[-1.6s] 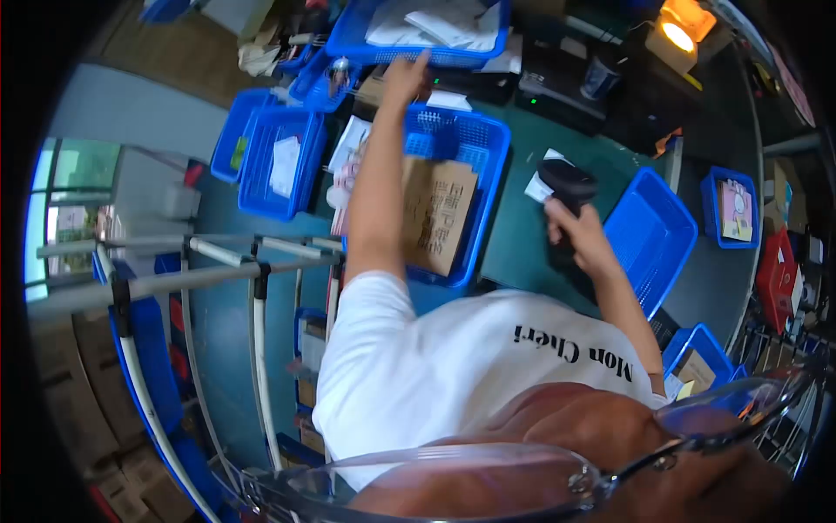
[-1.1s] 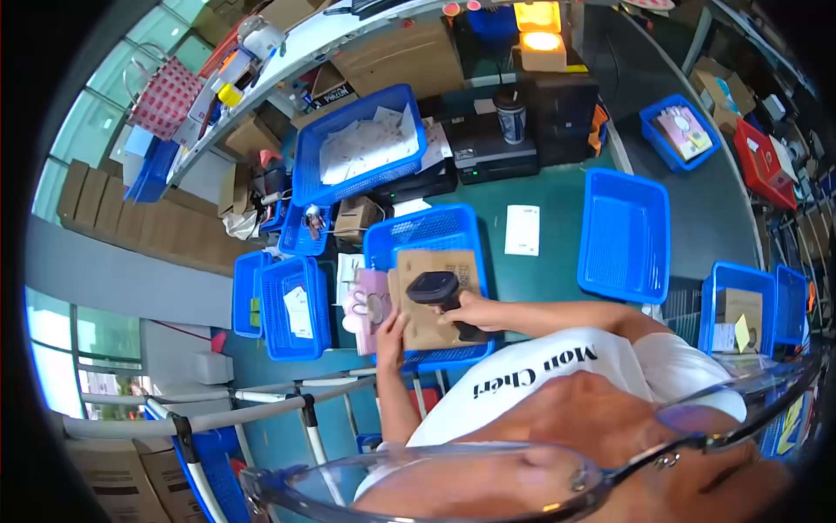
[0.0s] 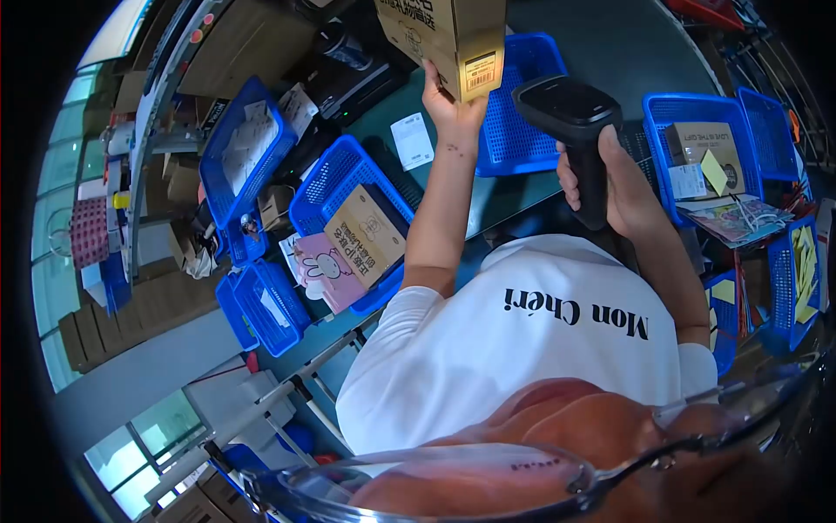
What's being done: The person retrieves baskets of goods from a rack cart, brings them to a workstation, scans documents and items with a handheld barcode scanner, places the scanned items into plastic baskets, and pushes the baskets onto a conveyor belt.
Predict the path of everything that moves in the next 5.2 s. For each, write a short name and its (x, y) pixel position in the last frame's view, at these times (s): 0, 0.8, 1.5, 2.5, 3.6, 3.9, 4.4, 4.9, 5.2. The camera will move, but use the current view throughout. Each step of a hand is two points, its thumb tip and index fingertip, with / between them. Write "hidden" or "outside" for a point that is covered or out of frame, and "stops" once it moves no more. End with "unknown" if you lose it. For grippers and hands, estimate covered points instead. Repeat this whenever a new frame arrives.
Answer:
black handheld barcode scanner: (577, 128) (561, 123) (240, 24) (357, 119) (715, 332) (709, 306) (746, 366) (601, 128) (588, 180)
brown printed cardboard box: (444, 33) (517, 129) stops
pink bunny gift bag: (327, 271) (327, 271) (334, 254) (329, 102) (490, 92) (505, 97) (513, 100) (505, 93) (510, 91)
yellow barcode card: hidden hidden hidden hidden hidden hidden (738, 316) (529, 94) (533, 94)
left hand: (422, 61)/(442, 40) (436, 148)/(424, 137) (333, 281)/(330, 286) (279, 176)/(279, 177) (486, 113)/(465, 109) (518, 148)/(512, 128) (515, 157)/(513, 113) (376, 160)/(356, 134) (335, 155)/(316, 150)
right hand: (608, 123)/(560, 147) (575, 111)/(549, 129) outside/(230, 21) (370, 153)/(412, 109) (712, 346)/(718, 341) (698, 306)/(717, 296) (734, 334)/(737, 328) (575, 138)/(587, 130) (574, 158)/(578, 156)

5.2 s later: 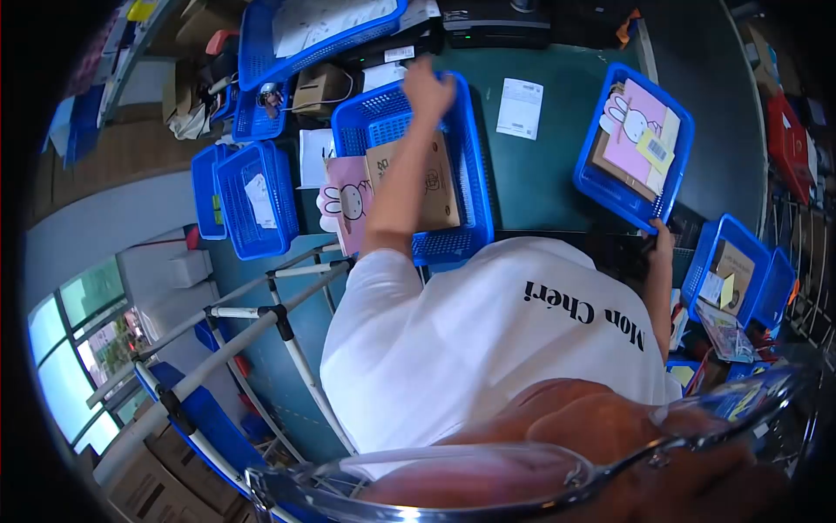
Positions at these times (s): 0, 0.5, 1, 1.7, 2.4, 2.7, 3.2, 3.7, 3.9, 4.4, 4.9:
black handheld barcode scanner: (649, 243) (647, 249) (675, 205) (697, 193) (728, 189) (727, 196) (771, 214) (789, 264) (799, 319) (778, 345) (789, 272)
brown printed cardboard box: (620, 170) (615, 171) (633, 184) (632, 181) (659, 180) (657, 178) (734, 155) hidden hidden hidden hidden
brown printed cardboard box: (421, 180) (421, 180) (421, 180) (421, 180) (421, 180) (421, 180) (421, 180) (421, 180) (421, 180) (437, 185) (557, 194)
pink bunny gift bag: (639, 133) (637, 134) (633, 138) (615, 116) (633, 113) (627, 110) (709, 100) (707, 76) stops
pink bunny gift bag: (346, 203) (346, 203) (346, 203) (346, 203) (346, 203) (346, 203) (346, 203) (346, 203) (346, 203) (359, 208) (478, 185)
blue plastic basket: (635, 146) (631, 149) (636, 157) (646, 157) (674, 149) (674, 152) (741, 141) (751, 134) stops
blue plastic basket: hidden hidden hidden hidden (618, 195) (619, 196) (565, 100) (736, 143) (776, 206) (774, 295) (775, 290)
blue plastic basket: (413, 167) (413, 167) (413, 167) (413, 167) (413, 167) (413, 167) (413, 167) (413, 167) (413, 167) (436, 169) (561, 176)
white paper slip: (520, 107) (520, 107) (520, 107) (520, 107) (520, 107) (520, 107) (520, 107) (520, 107) (520, 107) (520, 107) (537, 94)
yellow barcode card: (654, 150) (652, 153) (660, 156) (664, 143) (687, 107) (689, 111) (760, 125) (758, 130) (758, 132) (756, 137) hidden
small white printed label: (398, 54) (402, 62) hidden hidden (692, 210) (693, 211) hidden hidden hidden hidden hidden
left hand: (450, 77)/(428, 57) (401, 64)/(395, 69) (621, 166)/(623, 149) (586, 156)/(593, 164) (620, 164)/(614, 160) (620, 163)/(614, 160) (529, 143)/(527, 141) (700, 174)/(702, 168) (747, 223)/(748, 200) (505, 188)/(473, 159) (610, 214)/(604, 183)
right hand: (651, 220)/(652, 220) (649, 219)/(649, 222) (659, 219)/(673, 217) (692, 218)/(697, 212) (715, 214)/(719, 203) (714, 221)/(715, 205) (757, 204)/(758, 202) (769, 264)/(778, 252) (789, 305)/(787, 306) (784, 351)/(780, 351) (797, 260)/(794, 250)

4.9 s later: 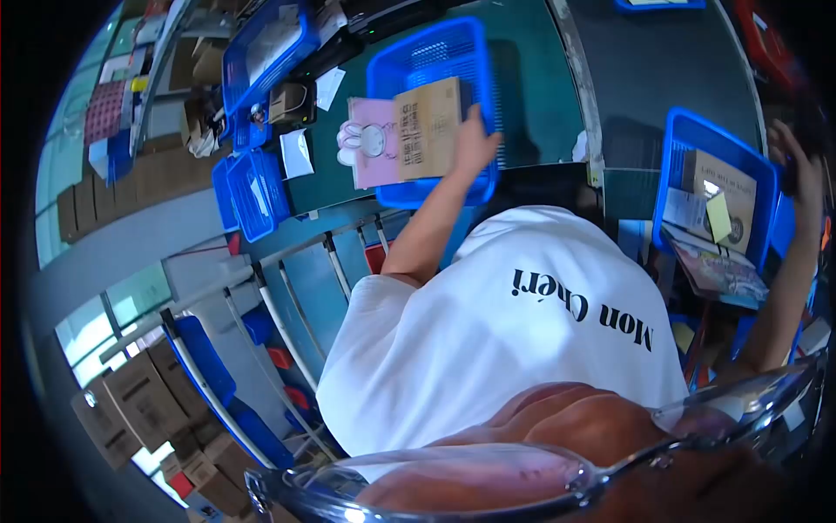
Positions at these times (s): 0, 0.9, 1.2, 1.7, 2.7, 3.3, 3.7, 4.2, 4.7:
black handheld barcode scanner: (784, 157) (615, 149) (614, 131) (511, 17) (302, 79) (513, 59) (552, 87) (527, 120) (530, 124)
brown printed cardboard box: (428, 128) (536, 112) (543, 106) (445, 54) (424, 58) (424, 58) (486, 57) (521, 45) (524, 44)
pink bunny gift bag: (371, 141) (498, 107) (505, 92) (440, 23) (442, 43) stops
blue plastic basket: (431, 112) (539, 98) (546, 89) (479, 51) (508, 70) stops
white paper slip: (441, 56) (466, 30) (475, 33) (373, 44) (317, 56) (278, 36) hidden hidden hidden
left hand: (494, 133)/(478, 105) (461, 37)/(458, 30) (460, 39)/(447, 29) (345, 54)/(347, 27) (294, 60)/(300, 51) (273, 45)/(279, 41) (481, 85)/(465, 55) (491, 67)/(483, 50) (490, 65)/(482, 48)
right hand: (788, 134)/(782, 124) (588, 164)/(605, 158) (574, 165)/(585, 159) (481, 48)/(498, 33) (294, 78)/(326, 100) (489, 70)/(498, 77) (529, 93)/(537, 93) (544, 139)/(548, 127) (546, 145)/(550, 131)

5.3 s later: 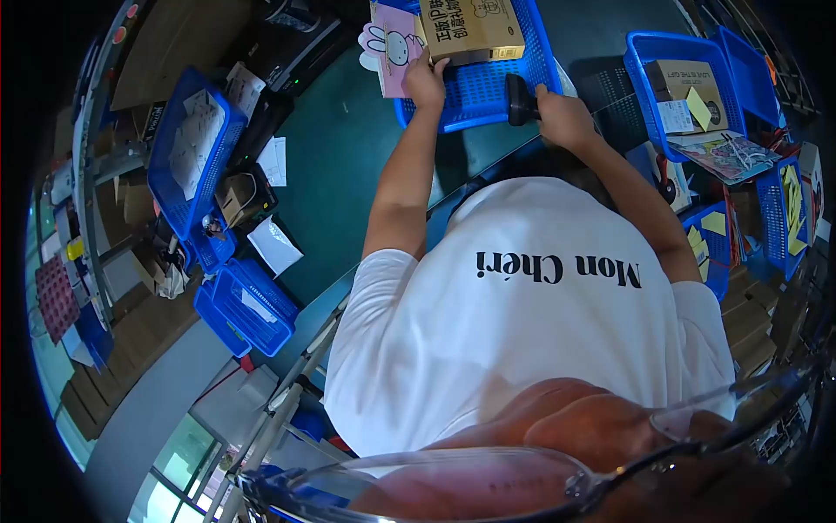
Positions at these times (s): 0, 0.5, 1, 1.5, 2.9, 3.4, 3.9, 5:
black handheld barcode scanner: (522, 101) (489, 54) (479, 46) (523, 87) hidden hidden (736, 219) (765, 289)
pink bunny gift bag: (392, 50) (393, 47) (361, 42) (387, 44) (389, 56) (389, 56) (385, 62) (392, 72)
blue plastic basket: (479, 63) (479, 63) (479, 63) (479, 63) (479, 63) (479, 63) (463, 41) (462, 51)
left hand: (448, 62)/(431, 48) (369, 64)/(353, 59) (342, 68)/(321, 64) (432, 63)/(419, 25) (450, 70)/(430, 65) (451, 73)/(431, 60) (444, 75)/(437, 66) (465, 103)/(451, 85)
right hand: (546, 114)/(545, 100) (519, 66)/(495, 35) (512, 55)/(485, 26) (541, 97)/(541, 84) outside outside (720, 220)/(734, 218) (733, 268)/(742, 264)

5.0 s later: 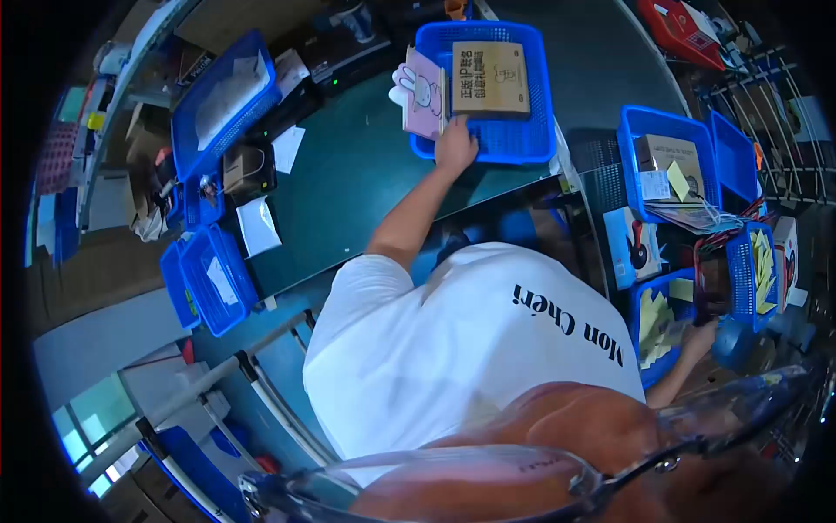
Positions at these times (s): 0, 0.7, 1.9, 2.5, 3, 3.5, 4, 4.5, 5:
black handheld barcode scanner: (731, 340) (555, 171) (512, 68) (370, 379) (376, 336) (356, 358) (392, 340) (511, 311) (489, 261)
brown printed cardboard box: (490, 78) (478, 70) outside stops
pink bunny gift bag: (421, 93) (411, 86) outside stops
blue plastic basket: (482, 92) (478, 88) outside stops
blue plastic basket of boxed goods: hidden hidden hidden (383, 437) (377, 411) (372, 399) (395, 395) (433, 373) (408, 241)
yellow barcode card: hidden (483, 85) outside stops
light blue and white box: hidden hidden hidden (370, 444) (363, 410) (365, 402) (389, 398) (419, 373) (377, 193)
left hand: (472, 136)/(465, 118) (290, 130)/(286, 140) (431, 196)/(430, 190) (423, 436)/(422, 434) (407, 422)/(409, 427) (397, 424)/(395, 424) (435, 427)/(429, 425) (445, 428)/(433, 416) (441, 317)/(418, 303)
right hand: (699, 322)/(708, 319) (545, 134)/(557, 137) (503, 63)/(496, 62) (396, 379)/(389, 379) (376, 350)/(372, 343) (371, 361)/(372, 360) (411, 347)/(401, 344) (508, 333)/(497, 312) (465, 270)/(468, 263)

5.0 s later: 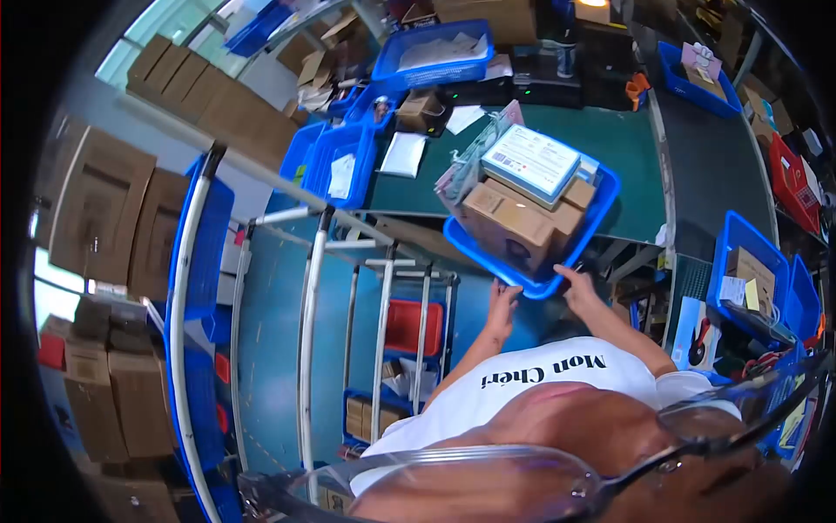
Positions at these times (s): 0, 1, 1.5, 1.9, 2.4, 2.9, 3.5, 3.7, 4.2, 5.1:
black handheld barcode scanner: (580, 275) (619, 164) (616, 177) (629, 209) (639, 173) (508, 141) (769, 287) (798, 321) (788, 233) (692, 198)
blue plastic basket: (802, 298) (802, 298) (802, 298) (802, 298) (802, 298) (802, 298) (794, 303) (798, 308) (771, 166) (642, 183)
blue plastic basket of boxed goods: (533, 209) (495, 149) (496, 160) (493, 163) (489, 166) (492, 175) (482, 153) (477, 156) (468, 170) (468, 170)
light blue and white box: (530, 162) (582, 162) (594, 198) (595, 215) (592, 149) (468, 130) (441, 128) (434, 130) (434, 144) (434, 144)
bunch of white paper slips: hidden hidden hidden hidden (547, 179) hidden hidden hidden (525, 181) (567, 150)
left hand: (520, 288)/(504, 274) (423, 155)/(413, 147) (555, 201)/(543, 176) (545, 208)/(540, 192) (552, 202)/(543, 197) (533, 216)/(526, 203) (547, 195)/(531, 205) (544, 194)/(532, 199) (523, 195)/(512, 201) (571, 161)/(563, 154)
right hand: (558, 270)/(561, 269) (599, 162)/(610, 168) (608, 199)/(620, 179) (613, 228)/(633, 221) (618, 181)/(618, 172) (491, 135)/(492, 148) (813, 295)/(812, 302) (796, 315)/(793, 319) (790, 213)/(790, 214) (677, 215)/(678, 209)

